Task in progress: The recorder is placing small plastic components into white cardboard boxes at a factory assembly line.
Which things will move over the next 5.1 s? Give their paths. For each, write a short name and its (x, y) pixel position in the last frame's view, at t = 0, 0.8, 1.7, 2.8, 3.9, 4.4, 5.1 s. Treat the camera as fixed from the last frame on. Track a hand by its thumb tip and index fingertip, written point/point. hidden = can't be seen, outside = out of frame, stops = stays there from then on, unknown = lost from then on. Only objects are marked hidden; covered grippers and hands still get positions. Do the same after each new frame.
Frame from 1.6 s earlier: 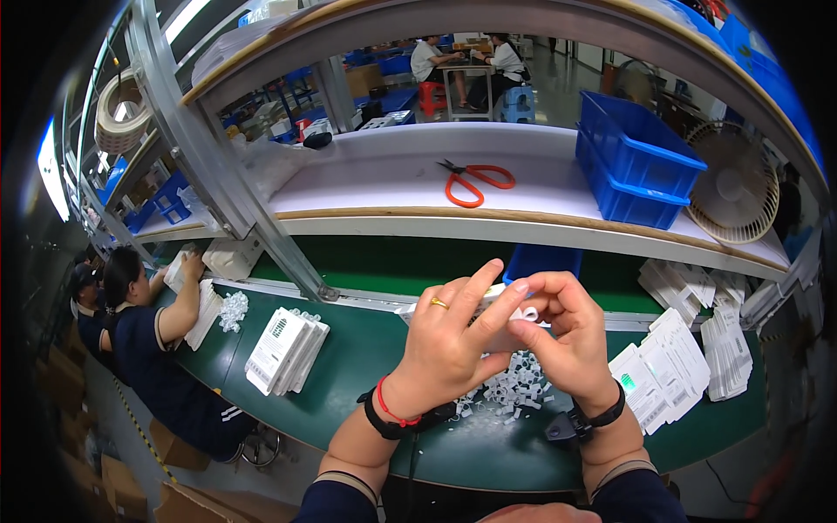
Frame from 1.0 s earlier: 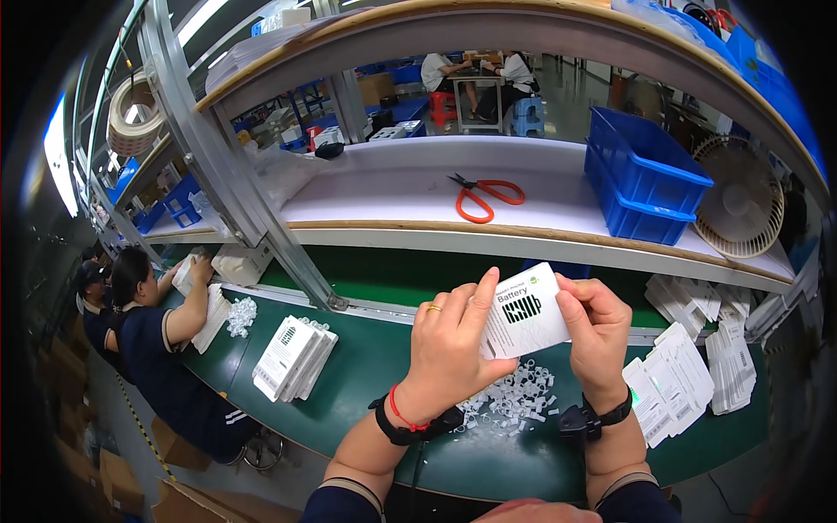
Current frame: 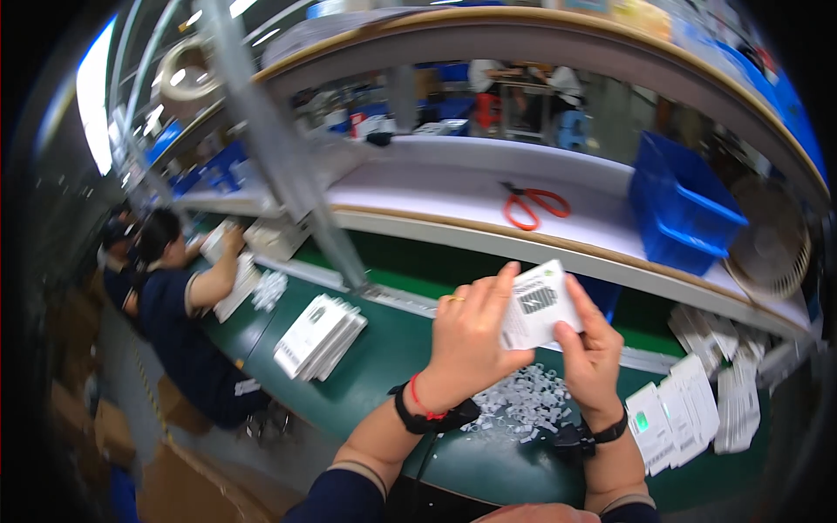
white battery box: (521, 311) (314, 325) stops
white battery box: (649, 426) hidden (619, 422) (601, 381) (581, 359) (577, 357) (551, 362)
small white plastic hang hook: hidden hidden (460, 418) (571, 379) (578, 347) (565, 331) (541, 319)
left hand: (524, 344)/(513, 263) (357, 347)/(324, 307) (463, 429)/(464, 418) (570, 389)/(562, 376) (578, 356)/(581, 340) (562, 336)/(561, 329) (539, 322)/(538, 318)
right hand: (559, 327)/(568, 280) (604, 352)/(616, 315) (597, 439)/(632, 403) (613, 355)/(608, 344) (592, 343)/(592, 339) (590, 344)/(615, 288) (549, 351)/(555, 327)

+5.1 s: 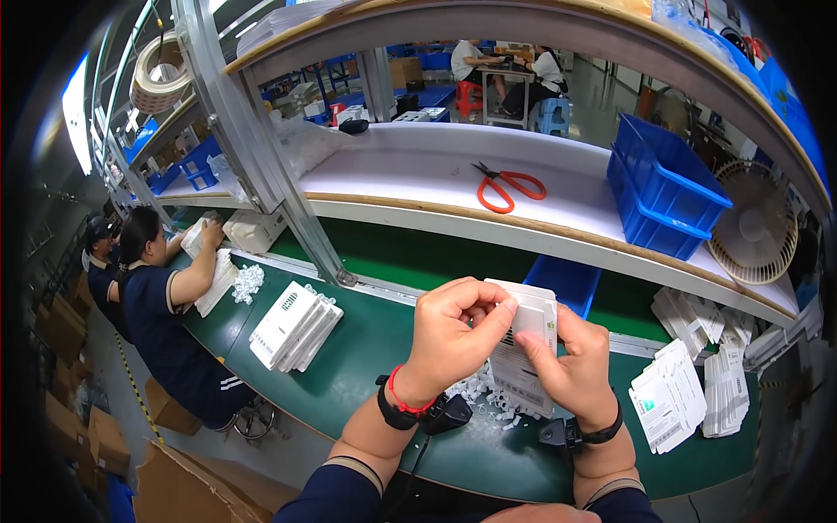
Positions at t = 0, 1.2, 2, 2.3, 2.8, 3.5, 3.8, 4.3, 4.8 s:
white battery box: (522, 346) (538, 368) (533, 372) (516, 358) (485, 316) (504, 348) (514, 360) (523, 347) (529, 332)
small white plastic hang hook: (510, 303) (571, 354) hidden hidden hidden hidden hidden (521, 294) (532, 268)
left hand: (509, 306)/(507, 302) (548, 364)/(549, 351) (560, 370)/(527, 331) (541, 354)/(505, 332) (463, 282)/(459, 295) (424, 407)/(555, 282) (455, 416)/(559, 305) (487, 386)/(530, 313) (510, 349)/(527, 334)
right hand: (521, 335)/(525, 310) (557, 359)/(570, 345) (579, 343)/(593, 334) (561, 332)/(561, 329) (551, 328)/(532, 316) (539, 362)/(522, 344) (542, 390)/(538, 324) (531, 389)/(527, 382) (530, 376)/(523, 360)

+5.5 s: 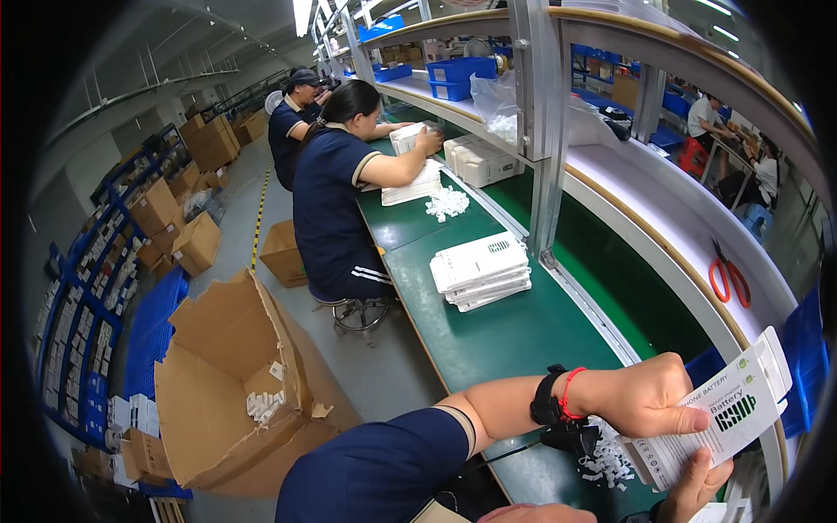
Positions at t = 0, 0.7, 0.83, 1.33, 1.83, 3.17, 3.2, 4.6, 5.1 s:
white battery box: (709, 418) (711, 418) (710, 416) (711, 415) (713, 415) (709, 413) (709, 413) (714, 378) (706, 378)
small white plastic hang hook: hidden hidden hidden hidden hidden hidden hidden (735, 380) (718, 372)
left hand: (697, 427)/(661, 421) (699, 430)/(657, 423) (699, 430)/(658, 424) (701, 428)/(663, 425) (700, 431)/(672, 429) (701, 425)/(673, 428) (701, 426)/(672, 428) (683, 406)/(720, 319) (675, 415)/(726, 320)
right hand: (693, 452)/(704, 442) (695, 454)/(702, 443) (696, 452)/(699, 443) (698, 451)/(696, 451) (698, 453)/(696, 443) (698, 452)/(693, 452) (698, 451)/(692, 453) (704, 404)/(702, 392) (711, 411)/(735, 373)

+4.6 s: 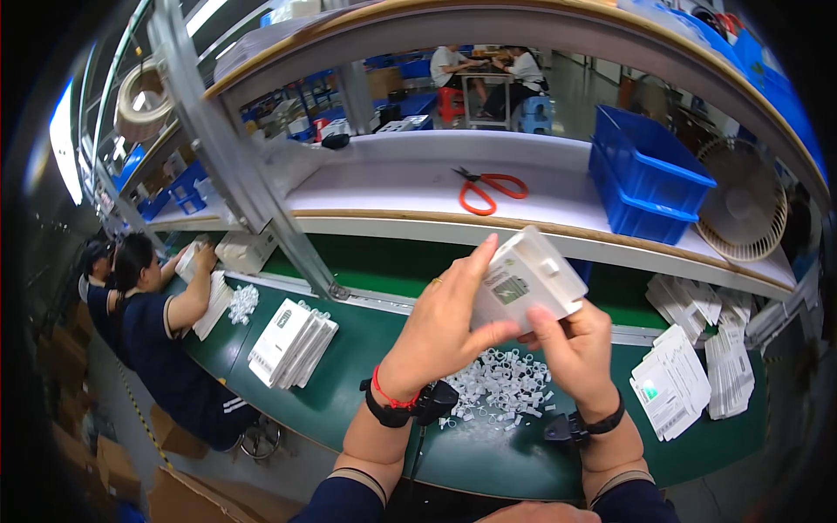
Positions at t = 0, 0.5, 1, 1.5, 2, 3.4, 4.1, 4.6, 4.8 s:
white battery box: (518, 288) (503, 298) (496, 310) (478, 320) (512, 305) (290, 313) (271, 337) stops
white battery box: (663, 396) (663, 396) (663, 396) (663, 396) (663, 396) (663, 396) (660, 391) (627, 391) (627, 389)
small white plastic hang hook: (551, 267) (521, 279) (523, 292) (548, 311) hidden hidden hidden hidden hidden
left hand: (516, 328)/(484, 237) (518, 338)/(487, 235) (510, 342)/(502, 256) (507, 336)/(545, 280) (512, 335)/(512, 251) (322, 335)/(284, 294) (412, 382)/(424, 364) (423, 366)/(429, 358) (426, 367)/(426, 363)
right hand: (534, 311)/(526, 303) (541, 315)/(541, 264) (536, 322)/(524, 271) (534, 317)/(537, 300) (570, 292)/(571, 286) (578, 302)/(577, 279) (660, 399)/(689, 360) (605, 421)/(654, 374) (613, 418)/(646, 380)

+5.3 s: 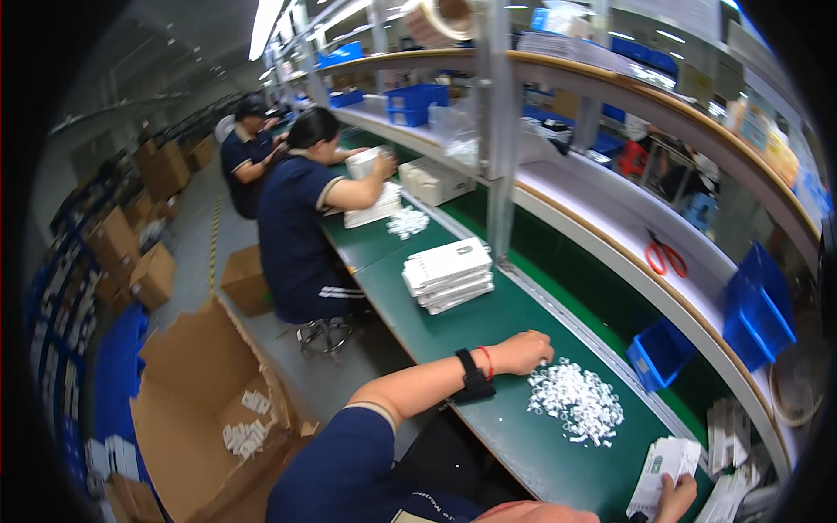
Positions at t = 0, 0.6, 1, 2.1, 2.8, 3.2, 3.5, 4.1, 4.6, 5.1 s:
white battery box: (663, 477) (695, 391) (671, 378) (666, 363) (663, 366) (640, 357) (637, 372) (635, 367) (636, 385) (627, 404)
small white plastic hang hook: (545, 362) (601, 373) (665, 383) (657, 370) (655, 371) (639, 335) (639, 338) (637, 335) (639, 372) (652, 394)
left hand: (541, 364)/(544, 361) (598, 348)/(608, 343) (660, 388)/(657, 380) (654, 377)/(653, 366) (649, 380)/(650, 369) (638, 339)/(639, 335) (636, 339)/(634, 337) (633, 334)/(632, 330) (631, 377)/(635, 373) (626, 403)/(637, 363)
right hand: (668, 481)/(678, 483) (702, 407)/(707, 384) (666, 398)/(668, 380) (664, 377)/(667, 367) (663, 381)/(663, 371) (642, 370)/(669, 327) (637, 375)/(645, 342) (629, 378)/(646, 332) (642, 385)/(644, 373) (652, 396)/(660, 393)

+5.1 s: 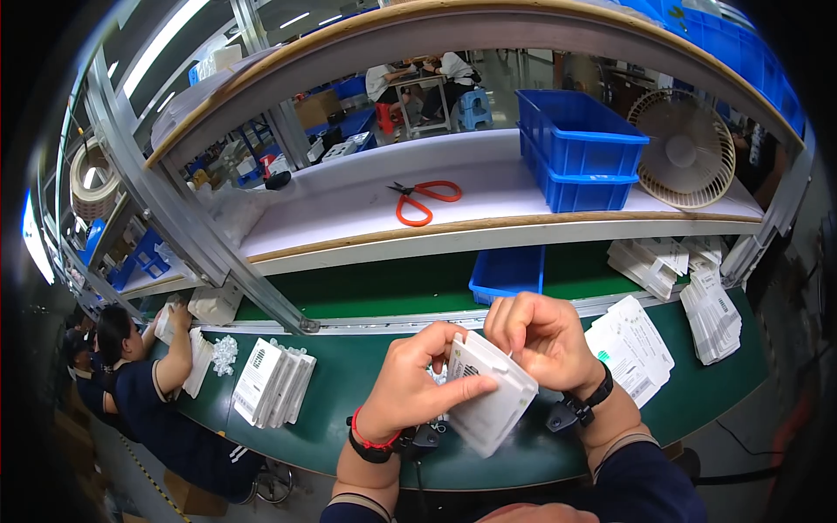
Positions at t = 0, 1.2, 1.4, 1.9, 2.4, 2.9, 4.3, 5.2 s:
white battery box: (488, 392) (431, 372) (440, 372) (479, 311) (478, 310) (497, 349) (470, 312) (474, 305)
small white plastic hang hook: (510, 356) (411, 325) (417, 332) hidden hidden hidden hidden hidden
left hand: (492, 383)/(469, 336) (377, 452)/(472, 308) (378, 440)/(473, 312) (448, 337)/(466, 319) (452, 334)/(470, 323) (484, 341)/(466, 357) (480, 341)/(446, 277) (478, 340)/(443, 267)
right hand: (513, 355)/(517, 349) (464, 376)/(442, 354) (476, 404)/(453, 344) (491, 349)/(480, 347) (487, 352)/(479, 346) (562, 304)/(549, 308) (494, 313)/(477, 265) (519, 282)/(520, 278)

